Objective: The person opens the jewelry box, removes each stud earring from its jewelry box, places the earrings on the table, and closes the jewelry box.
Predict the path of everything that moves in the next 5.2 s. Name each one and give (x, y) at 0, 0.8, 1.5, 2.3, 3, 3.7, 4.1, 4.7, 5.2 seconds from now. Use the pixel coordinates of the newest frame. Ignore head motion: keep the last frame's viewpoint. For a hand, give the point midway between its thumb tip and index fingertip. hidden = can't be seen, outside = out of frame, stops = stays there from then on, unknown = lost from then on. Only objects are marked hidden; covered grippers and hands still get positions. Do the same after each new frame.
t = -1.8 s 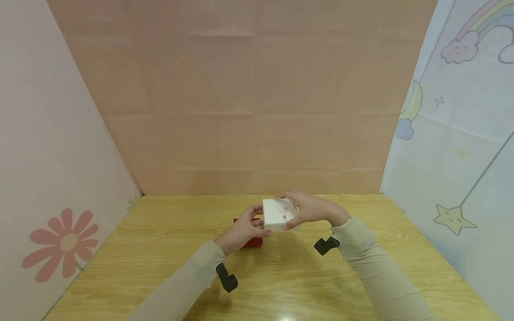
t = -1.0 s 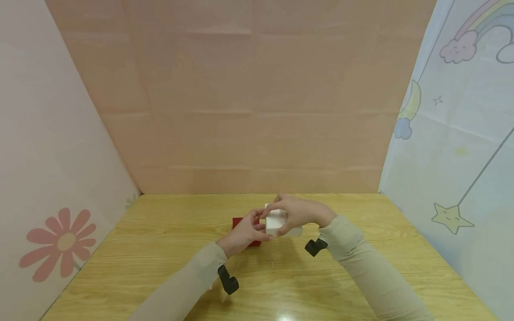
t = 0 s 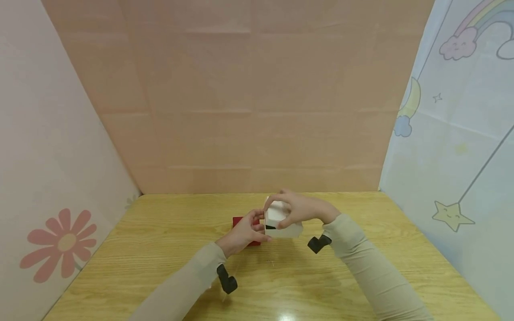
white jewelry box base with black insert: (279, 232) (273, 216) (275, 218) (274, 218) (255, 251) (251, 263) stops
white box lid with flower print: (279, 211) (304, 204) (303, 223) stops
white flower stud earring: hidden (281, 210) (284, 213) (283, 213) (265, 246) (262, 258) stops
white flower stud earring: hidden (270, 210) (273, 211) (271, 211) (254, 243) (250, 254) stops
left hand: (274, 226) (265, 222) (267, 223) (266, 222) (247, 254) (242, 269) (243, 272) stops
right hand: (275, 222) (300, 208) (299, 228) (294, 220) (297, 222) (298, 223) (295, 224) (273, 241) (260, 259)

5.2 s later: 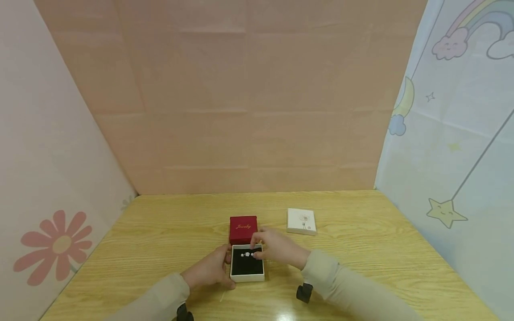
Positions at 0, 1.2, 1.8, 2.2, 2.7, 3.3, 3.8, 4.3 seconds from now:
white flower stud earring: (254, 255) hidden hidden hidden (267, 232) (279, 258) stops
right hand: (257, 258) (256, 261) (256, 260) (257, 257) (270, 237) (283, 259) stops

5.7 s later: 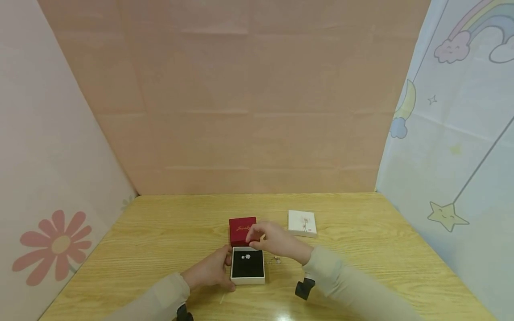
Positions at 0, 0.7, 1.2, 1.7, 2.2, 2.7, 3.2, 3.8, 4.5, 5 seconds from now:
white flower stud earring: (247, 257) (243, 257) hidden hidden hidden (256, 236) (276, 240) (282, 257) stops
right hand: (252, 247) (248, 260) (246, 263) (245, 263) (246, 261) (258, 240) (278, 243) (285, 258) (284, 259) (284, 250)

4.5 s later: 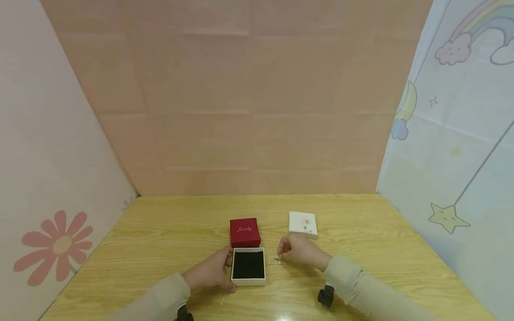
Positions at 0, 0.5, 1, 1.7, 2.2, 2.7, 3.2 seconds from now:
white jewelry box base with black insert: (248, 267) (249, 267) (250, 267) (263, 226) (267, 223) (269, 222) (271, 222)
white box lid with flower print: (303, 224) (303, 224) (303, 224) (303, 224) (303, 224) (302, 222) (289, 177)
left hand: (240, 277) (240, 276) (241, 273) (254, 230) (258, 229) stops
right hand: (284, 260) (285, 251) (286, 250) (288, 249) (296, 228) (302, 222) (291, 178)

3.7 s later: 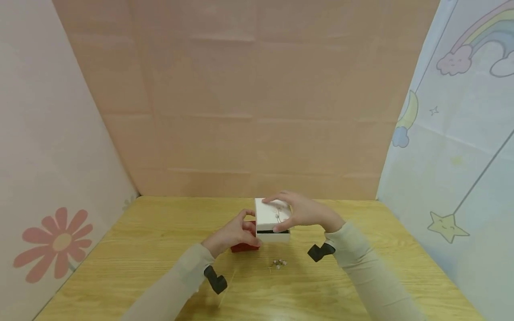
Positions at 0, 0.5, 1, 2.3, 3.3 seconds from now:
white jewelry box base with black insert: (272, 234) (271, 241) (270, 240) (278, 233) (281, 246)
white box lid with flower print: (273, 214) (271, 220) (272, 221) (279, 219) (280, 232)
left hand: (263, 231) (261, 233) (262, 231) (277, 222) (275, 237)
right hand: (272, 218) (270, 225) (270, 228) (278, 225) (279, 236)

